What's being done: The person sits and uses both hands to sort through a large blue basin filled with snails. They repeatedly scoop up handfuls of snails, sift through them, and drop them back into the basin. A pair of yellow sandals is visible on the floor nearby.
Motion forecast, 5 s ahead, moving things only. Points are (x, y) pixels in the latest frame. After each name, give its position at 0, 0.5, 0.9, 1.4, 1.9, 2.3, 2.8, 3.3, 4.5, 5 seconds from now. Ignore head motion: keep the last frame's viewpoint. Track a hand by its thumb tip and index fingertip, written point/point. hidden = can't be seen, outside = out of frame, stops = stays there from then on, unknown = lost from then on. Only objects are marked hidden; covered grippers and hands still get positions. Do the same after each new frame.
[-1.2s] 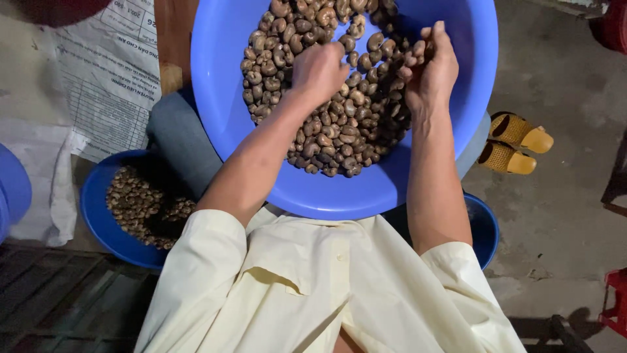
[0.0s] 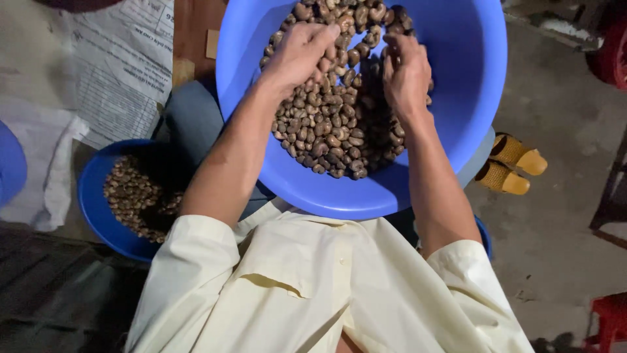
handful of brown cashew nuts: (323, 61) (328, 59) (332, 58) (336, 57) (330, 54) (331, 60) hidden hidden (336, 50) (335, 55)
left hand: (335, 35)/(332, 58) (305, 70)/(314, 65) (319, 76)/(322, 84) (347, 46)/(348, 48) (343, 33)/(342, 44) (338, 48)/(336, 51) (320, 87)/(326, 75) (326, 83)/(325, 88) (343, 35)/(342, 40) (346, 41)/(345, 41)
right hand: (391, 57)/(389, 36) (374, 38)/(380, 18) (392, 51)/(390, 45) (342, 75)/(349, 75) (393, 39)/(381, 54) (335, 72)/(341, 67) (355, 72)/(362, 62) (365, 85)/(367, 81) (398, 46)/(407, 28) (395, 46)/(404, 35)

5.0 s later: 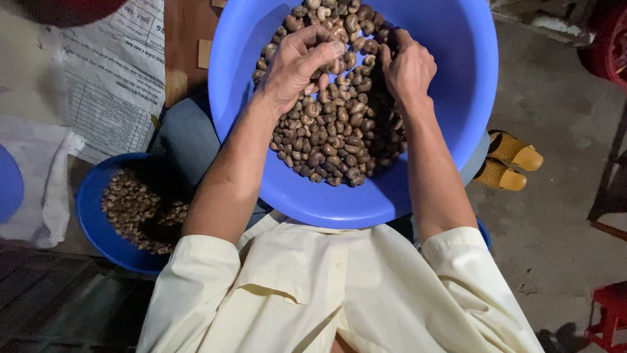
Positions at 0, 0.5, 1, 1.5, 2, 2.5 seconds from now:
right hand: (388, 50)/(396, 39) (419, 35)/(406, 30) (378, 58)/(384, 53) (382, 41)/(374, 9) (364, 46)/(361, 32) (386, 35)/(399, 16)

